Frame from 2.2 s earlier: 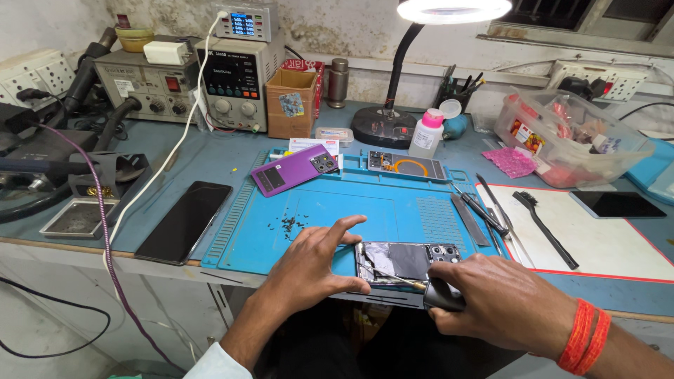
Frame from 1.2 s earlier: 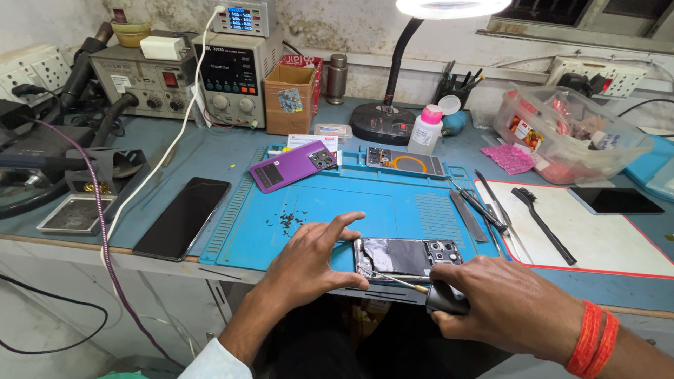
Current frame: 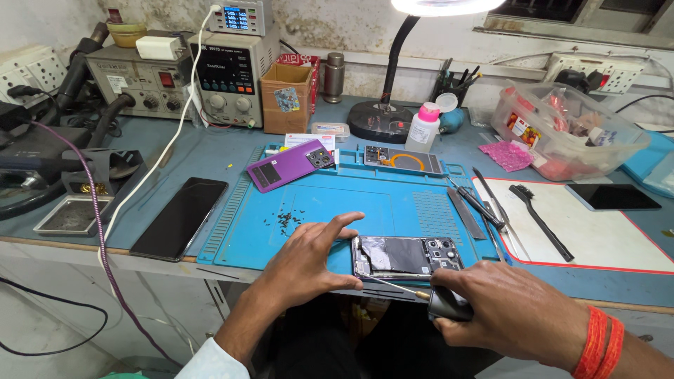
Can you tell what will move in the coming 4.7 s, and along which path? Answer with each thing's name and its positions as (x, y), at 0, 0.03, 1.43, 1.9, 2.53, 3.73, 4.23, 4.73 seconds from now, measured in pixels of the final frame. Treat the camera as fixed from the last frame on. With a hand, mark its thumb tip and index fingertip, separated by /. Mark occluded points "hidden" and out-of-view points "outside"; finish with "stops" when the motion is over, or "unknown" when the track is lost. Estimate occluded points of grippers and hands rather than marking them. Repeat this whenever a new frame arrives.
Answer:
left hand: (361, 293)/(359, 214) (361, 293)/(359, 214) (361, 291)/(359, 214) (363, 291)/(359, 214) (366, 290)/(362, 213) (370, 290)/(366, 213) (371, 287)/(368, 212) (375, 282)/(375, 233)

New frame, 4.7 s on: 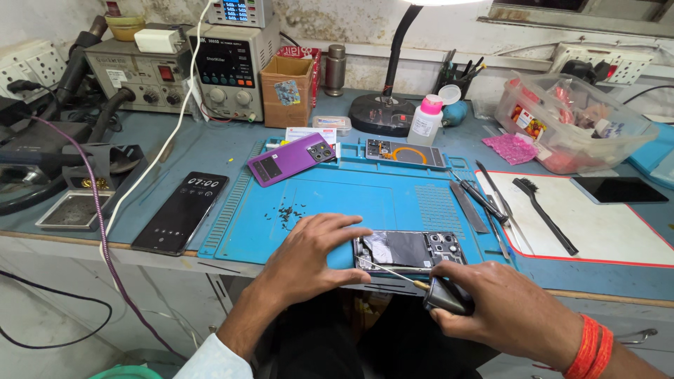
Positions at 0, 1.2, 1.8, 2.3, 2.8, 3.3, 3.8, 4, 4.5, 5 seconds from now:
black rotary glue remover with thin metal rod: (443, 295) (489, 303) (456, 282) (444, 290) (451, 291) (450, 291) (450, 292) (450, 293) (439, 324) (442, 328)
left hand: (369, 283)/(368, 232) (293, 270)/(295, 262) (277, 217)/(278, 208) (221, 207)/(187, 171) (151, 221)/(146, 178) (163, 222)/(149, 181) (150, 216)/(141, 182) (150, 211)/(140, 177) (349, 314)/(357, 296) (333, 307)/(334, 300)
right hand: (436, 318)/(434, 279) (486, 331)/(475, 294) (450, 304)/(445, 265) (437, 312)/(433, 276) (442, 312)/(439, 274) (443, 312)/(437, 276) (442, 313)/(437, 280) (441, 314)/(439, 281) (433, 349)/(424, 305) (434, 354)/(427, 309)

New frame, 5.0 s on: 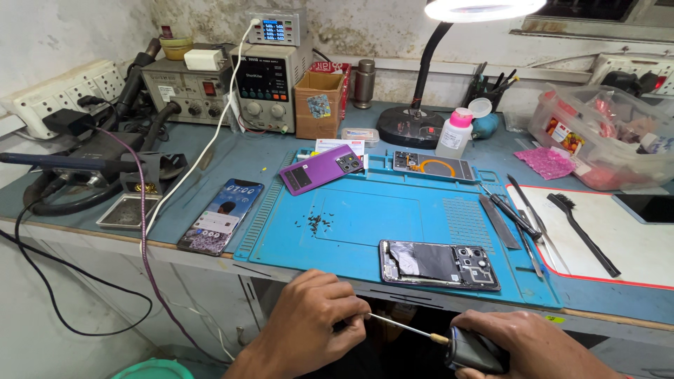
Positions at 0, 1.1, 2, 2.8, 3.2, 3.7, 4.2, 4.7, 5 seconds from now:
black rotary glue remover with thin metal rod: (470, 351) (476, 357) (469, 368) (487, 365) (483, 367) stops
left hand: (359, 321)/(360, 314) (368, 329)/(370, 320) (352, 343)/(342, 340) (327, 317)/(319, 314) (342, 321)/(334, 320) (374, 334)/(374, 328) (366, 342)/(365, 334) (360, 340)/(357, 332) (361, 343)/(354, 331)
right hand: (461, 377)/(454, 330) (479, 375)/(461, 334) (477, 372)/(456, 346) outside/(473, 343) outside/(467, 344) outside/(462, 340) outside/(464, 344) stops

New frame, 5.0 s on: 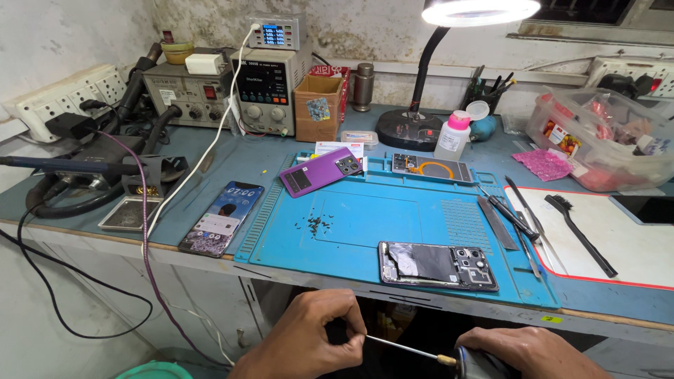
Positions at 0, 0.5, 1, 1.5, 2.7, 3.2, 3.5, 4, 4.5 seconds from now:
black rotary glue remover with thin metal rod: (478, 365) (479, 365) (494, 350) (511, 366) (499, 365) (526, 370) (519, 358) (511, 363) (508, 372)
left hand: (360, 342)/(353, 330) (352, 334)/(347, 325) (342, 250)/(340, 250) (348, 246)/(348, 242) (388, 319)/(388, 317) (352, 284)/(352, 285) (373, 296)/(374, 289) (399, 291)/(398, 290) (405, 300)/(410, 295)
right hand: (488, 375)/(461, 343) (493, 377)/(464, 343) (485, 374)/(478, 334) outside/(497, 343) outside/(492, 334) outside/(515, 332) outside/(518, 326) outside/(509, 329) outside/(500, 339)

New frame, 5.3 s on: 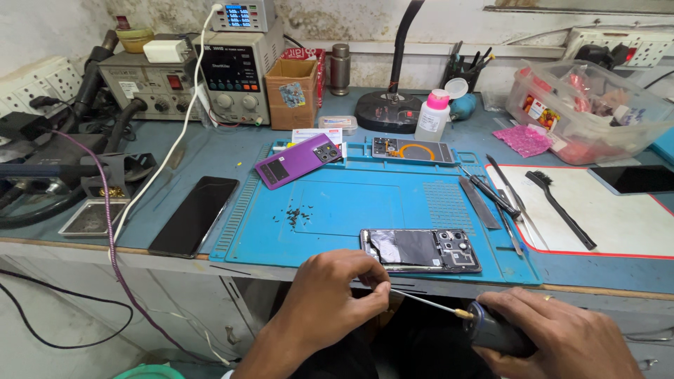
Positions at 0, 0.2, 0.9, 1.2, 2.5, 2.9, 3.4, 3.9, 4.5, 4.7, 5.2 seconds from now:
black rotary glue remover with thin metal rod: (492, 330) (490, 319) (493, 323) (494, 321) (551, 365) (554, 371) (562, 369) (553, 370) (542, 370) (544, 370) (539, 369)
left hand: (385, 289)/(378, 283) (382, 297)/(373, 294) (377, 305)/(368, 306) (376, 291)/(370, 288) (378, 287)/(374, 217) (383, 285)/(372, 232) (385, 291)/(362, 233) (384, 292)/(358, 236) stops
right hand: (491, 353)/(488, 296) (497, 349)/(485, 290) (504, 355)/(487, 296) (507, 350)/(493, 296) (535, 371)/(539, 341) (533, 377)/(546, 346) (542, 376)/(555, 349) (533, 375)/(547, 351) (524, 376)/(533, 347) (527, 377)/(537, 347) (515, 373)/(528, 339)

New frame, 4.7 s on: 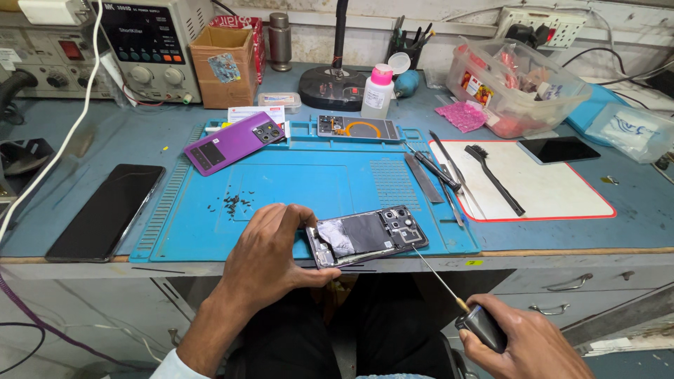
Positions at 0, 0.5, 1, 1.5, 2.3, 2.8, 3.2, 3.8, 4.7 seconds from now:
black rotary glue remover with thin metal rod: (480, 326) (476, 327) (466, 327) (476, 318) (512, 307) (520, 275) (522, 269) (518, 268) (507, 268)
left hand: (335, 275)/(305, 220) (335, 274)/(305, 221) (333, 273)/(304, 223) (331, 265)/(308, 213) (327, 255)/(321, 202) stops
right hand: (466, 335)/(474, 307) (456, 333)/(466, 301) (446, 334)/(455, 302) (459, 329)/(464, 296) (502, 325)/(502, 289) (516, 295)/(510, 259) (515, 291)/(507, 253) (513, 288)/(504, 254) (502, 289)/(491, 253)

